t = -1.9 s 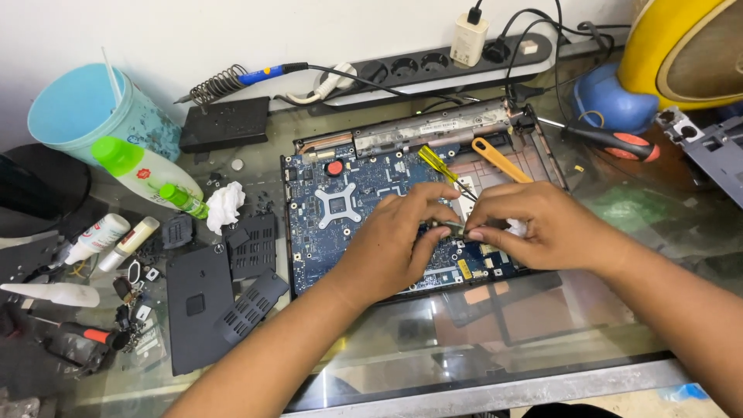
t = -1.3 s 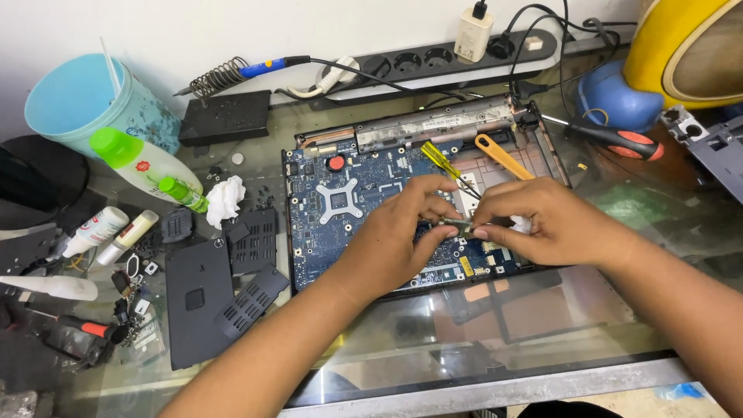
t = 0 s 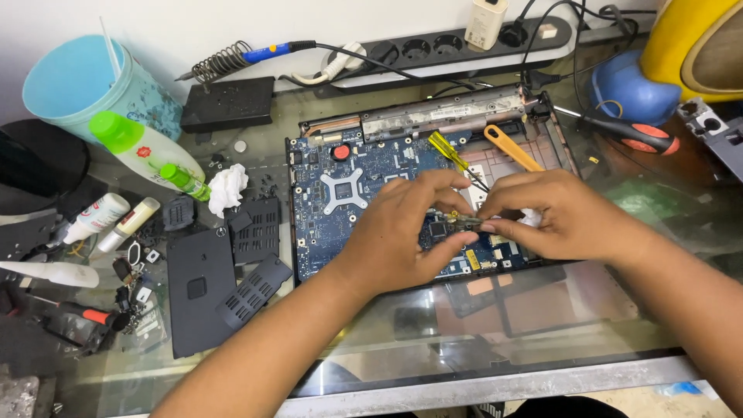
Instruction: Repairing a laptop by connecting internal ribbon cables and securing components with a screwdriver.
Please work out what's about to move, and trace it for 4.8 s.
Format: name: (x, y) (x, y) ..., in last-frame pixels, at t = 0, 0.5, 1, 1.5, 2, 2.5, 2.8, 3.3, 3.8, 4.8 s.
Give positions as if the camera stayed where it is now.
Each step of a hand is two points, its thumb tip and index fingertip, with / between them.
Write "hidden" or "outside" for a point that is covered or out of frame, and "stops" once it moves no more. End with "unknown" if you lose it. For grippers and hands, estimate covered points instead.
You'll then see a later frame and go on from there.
small green circuit board: (469, 222) (475, 239) (479, 244) (486, 253) (488, 254) (492, 238) (489, 243) (486, 258) stops
crumpled white tissue: (531, 217) (539, 220) (542, 226) (541, 221) (535, 216) (532, 220) (539, 222) (538, 226) (535, 229) (532, 226)
left hand: (474, 240)/(466, 186) (452, 235)/(471, 208) (460, 253)/(481, 224) (467, 258)/(487, 241) (479, 271)/(488, 247) (482, 253)/(481, 230) (480, 251)/(484, 237) (472, 262)/(490, 251) (476, 272)/(492, 243) (480, 272)/(494, 243)
right hand: (485, 227)/(482, 228) (494, 243)/(490, 235) (499, 247)/(504, 242) (503, 224)/(493, 230) (493, 225)/(481, 226) (494, 223)/(488, 227) (509, 226)/(480, 231) (499, 259)/(479, 236) (496, 262)/(482, 236) (492, 256)/(491, 241)

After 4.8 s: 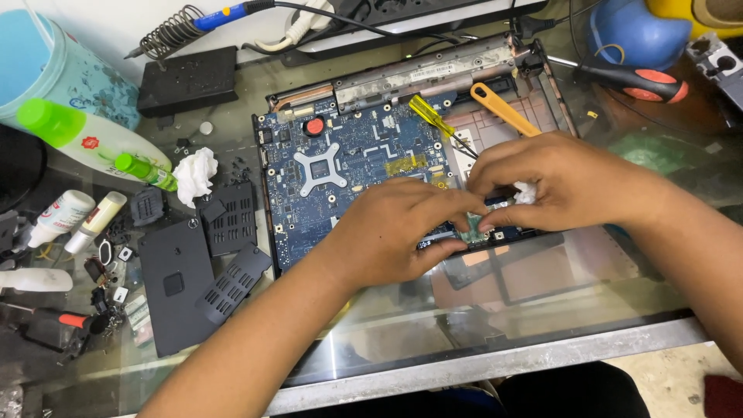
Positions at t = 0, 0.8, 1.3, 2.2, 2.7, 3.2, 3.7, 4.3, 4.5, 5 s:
right hand: (482, 228)/(480, 212) (482, 233)/(477, 212) (482, 232)/(484, 213) (490, 239)/(475, 220) (498, 240)/(472, 219) (487, 234)/(476, 215) (496, 242)/(479, 219) (498, 234)/(477, 217) (498, 237)/(478, 222) (489, 239)/(475, 228)

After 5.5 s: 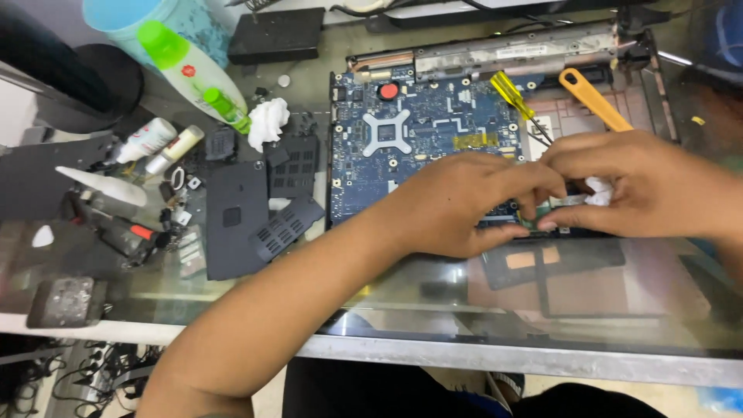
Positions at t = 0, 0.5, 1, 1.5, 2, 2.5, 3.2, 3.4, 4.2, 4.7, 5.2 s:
crumpled white tissue: (598, 190) (596, 191) (596, 188) (597, 187) (598, 189) (599, 200) (598, 202) (598, 205) hidden hidden (614, 237)
left hand: (526, 236)/(556, 197) (526, 233)/(558, 199) (530, 235)/(557, 204) (520, 233)/(557, 205) (528, 232)/(557, 200) (534, 223)/(560, 206) (496, 208)/(526, 190) (495, 220)/(527, 199) (521, 244)/(549, 225) (543, 227)/(554, 231) (386, 197)/(436, 150)
right hand: (545, 228)/(539, 210) (545, 228)/(548, 211) (546, 230)/(546, 210) (546, 221)/(538, 210) (549, 218)/(534, 205) (546, 224)/(538, 207) (540, 223)/(546, 214) (540, 231)/(553, 212) (580, 154)/(579, 141) (614, 119)/(624, 134) (599, 240)/(600, 213)

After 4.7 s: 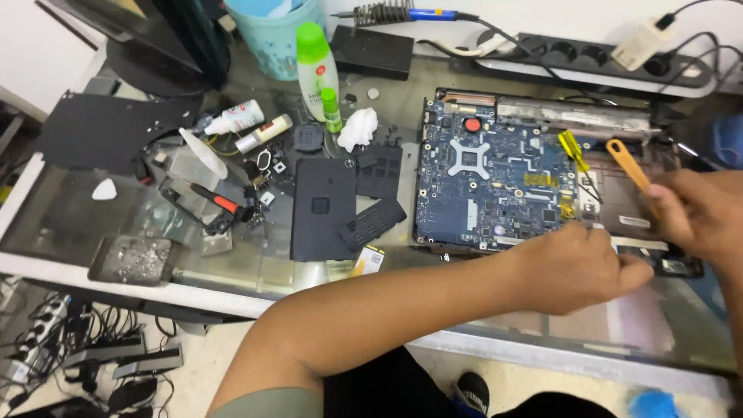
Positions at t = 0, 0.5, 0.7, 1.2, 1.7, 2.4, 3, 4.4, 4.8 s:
crumpled white tissue: hidden (657, 273) (642, 319) (640, 301) (614, 292) (609, 298) (594, 294) stops
yellow-handled screwdriver: (575, 153) (575, 153) (575, 153) (575, 153) (575, 153) (575, 153) (577, 150) (644, 288) (632, 285)
left hand: (602, 260)/(615, 265) (482, 215)/(547, 186) (397, 238)/(399, 221) unknown
right hand: (653, 187)/(654, 200) (654, 276)/(664, 256) (616, 290)/(622, 291) (616, 281)/(627, 283) (599, 292)/(620, 283) (609, 298)/(624, 285) (593, 185)/(592, 169) (613, 294)/(683, 251) (598, 300)/(657, 245)

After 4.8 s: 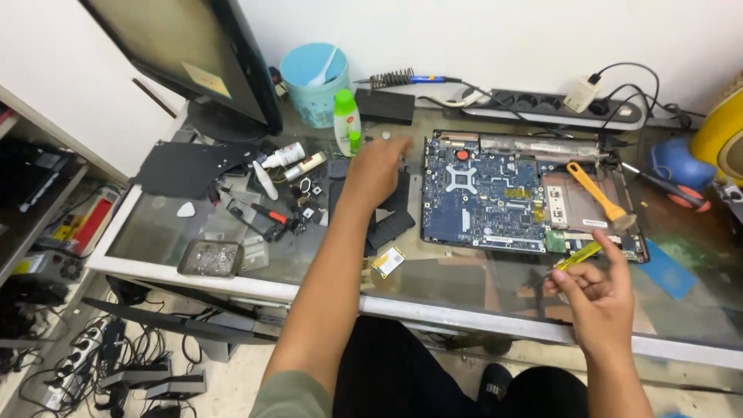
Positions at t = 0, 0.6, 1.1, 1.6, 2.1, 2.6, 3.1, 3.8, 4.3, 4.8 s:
left hand: (388, 158)/(407, 147) (384, 171)/(401, 160) (384, 169)/(403, 155) (384, 167)/(402, 152) (370, 170)/(394, 155) (376, 168)/(401, 154) (397, 161)/(409, 150) (398, 167)/(407, 145) (396, 169)/(405, 143) (401, 148)/(410, 119)
right hand: (557, 273)/(595, 231) (555, 268)/(594, 234) (561, 269)/(609, 240) (561, 271)/(611, 243) (556, 272)/(605, 243) (557, 273)/(606, 244) (554, 273)/(604, 245) (553, 276)/(603, 247) (551, 276)/(599, 247) (560, 277)/(612, 253)

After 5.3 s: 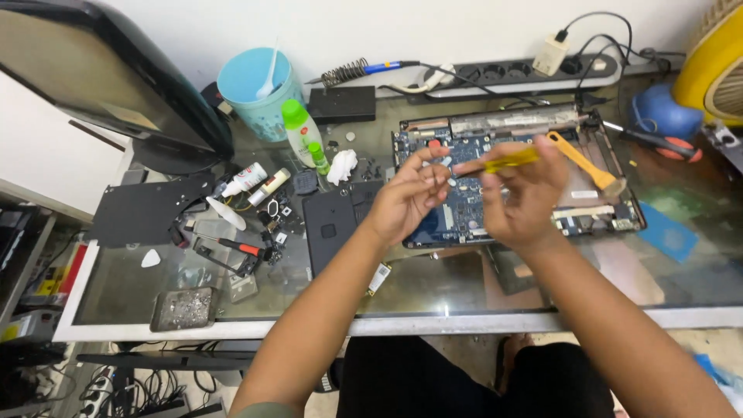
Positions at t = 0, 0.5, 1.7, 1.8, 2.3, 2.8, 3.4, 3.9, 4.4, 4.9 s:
yellow-handled screwdriver: (505, 161) (486, 165) (489, 162) (490, 159) (501, 155) (501, 150) (539, 142) (586, 188) (578, 182) (589, 191)
left hand: (432, 182)/(443, 150) (430, 179)/(446, 151) (439, 173)/(444, 164) (439, 173)/(444, 166) (438, 169)/(442, 162) (441, 176)/(442, 160) (446, 188)/(447, 174) (391, 209)/(379, 253) outside (337, 407)/(341, 407)
right hand: (485, 177)/(548, 137) (474, 176)/(525, 141) (477, 175)/(523, 147) (478, 171)/(525, 139) (483, 166)/(538, 132) (482, 163)/(541, 126) (520, 155)/(575, 116) (571, 203)/(606, 165) (570, 197)/(602, 158) (575, 206)/(607, 168)

